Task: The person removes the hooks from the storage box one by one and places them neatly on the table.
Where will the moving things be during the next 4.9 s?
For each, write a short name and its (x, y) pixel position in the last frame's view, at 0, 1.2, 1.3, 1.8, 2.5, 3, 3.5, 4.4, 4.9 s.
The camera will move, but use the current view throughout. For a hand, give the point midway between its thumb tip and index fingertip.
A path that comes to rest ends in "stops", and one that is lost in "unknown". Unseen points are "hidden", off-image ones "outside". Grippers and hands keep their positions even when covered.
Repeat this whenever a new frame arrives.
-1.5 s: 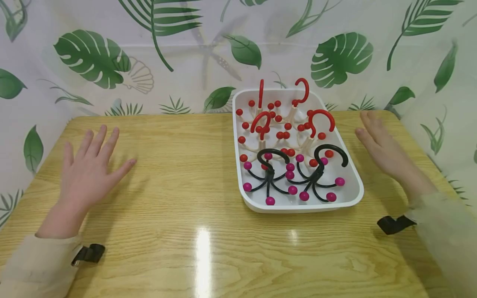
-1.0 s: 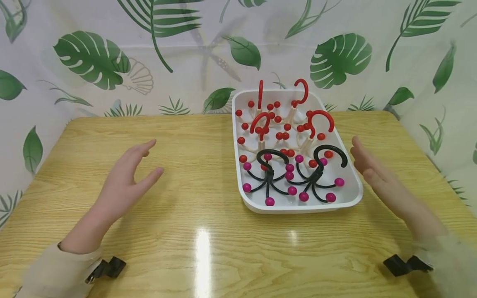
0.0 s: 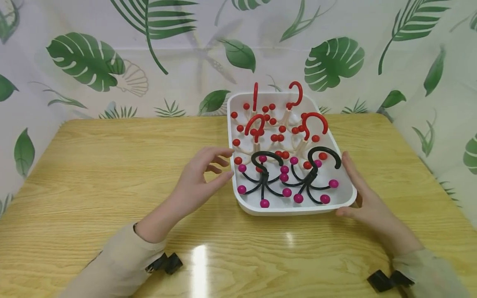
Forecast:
black hook with pink ball tips: (265, 176) (265, 175) (265, 175) (270, 170) (232, 148) (176, 121) (152, 121) (149, 127) (150, 130)
left hand: (241, 161) (269, 160) (271, 160) (277, 152) (233, 122) (173, 94) (154, 100) (150, 111) (143, 103)

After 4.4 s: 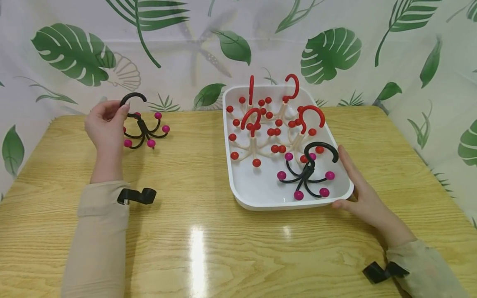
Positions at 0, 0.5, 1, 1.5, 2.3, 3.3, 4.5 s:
red and beige hook: (253, 138) (253, 138) (253, 138) (253, 138) (254, 138) (252, 130) (194, 114)
left hand: (143, 107) (136, 98) (166, 88) (231, 118) (259, 122) (261, 111) (202, 87)

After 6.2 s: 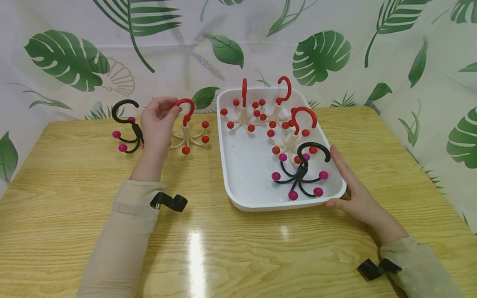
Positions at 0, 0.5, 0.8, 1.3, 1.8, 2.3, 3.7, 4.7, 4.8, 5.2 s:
black hook with pink ball tips: (302, 171) (302, 171) (302, 171) (302, 171) (302, 171) (302, 171) (294, 168) (253, 152) (243, 151) (210, 145)
left hand: (190, 107) (190, 102) (215, 100) (272, 122) (297, 138) (308, 149) (310, 146) (265, 123) (255, 122) (220, 118)

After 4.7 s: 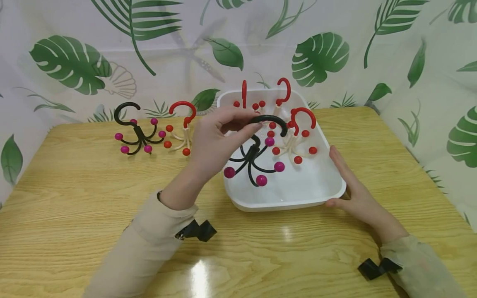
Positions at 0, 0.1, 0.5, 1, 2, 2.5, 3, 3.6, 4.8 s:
black hook with pink ball tips: (253, 152) (243, 151) (210, 146) (186, 150) (143, 156) (138, 158) stops
left hand: (264, 124) (254, 123) (219, 119) (194, 124) (148, 132) (142, 136) (138, 139) (135, 135) (215, 131)

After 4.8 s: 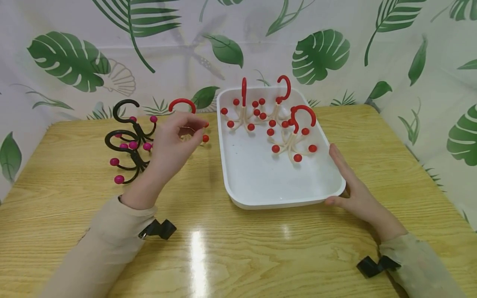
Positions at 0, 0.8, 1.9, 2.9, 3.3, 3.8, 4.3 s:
red and beige hook: (294, 135) (294, 135) (294, 135) (294, 135) (294, 135) (296, 140) (296, 147)
left hand: (215, 129) (264, 133) (306, 126) (300, 121) (300, 126) (301, 129) (299, 132)

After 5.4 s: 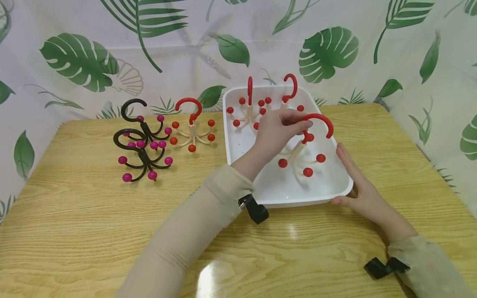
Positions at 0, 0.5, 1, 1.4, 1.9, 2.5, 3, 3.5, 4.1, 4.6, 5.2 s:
red and beige hook: (303, 144) (304, 140) (278, 138) (248, 139) (211, 134) (192, 142) (191, 147) (190, 146) (185, 149) (183, 153) (183, 154)
left hand: (311, 123) (314, 116) (290, 110) (257, 110) (217, 106) (196, 119) (195, 125) (193, 129) (189, 135) (187, 141) (185, 136)

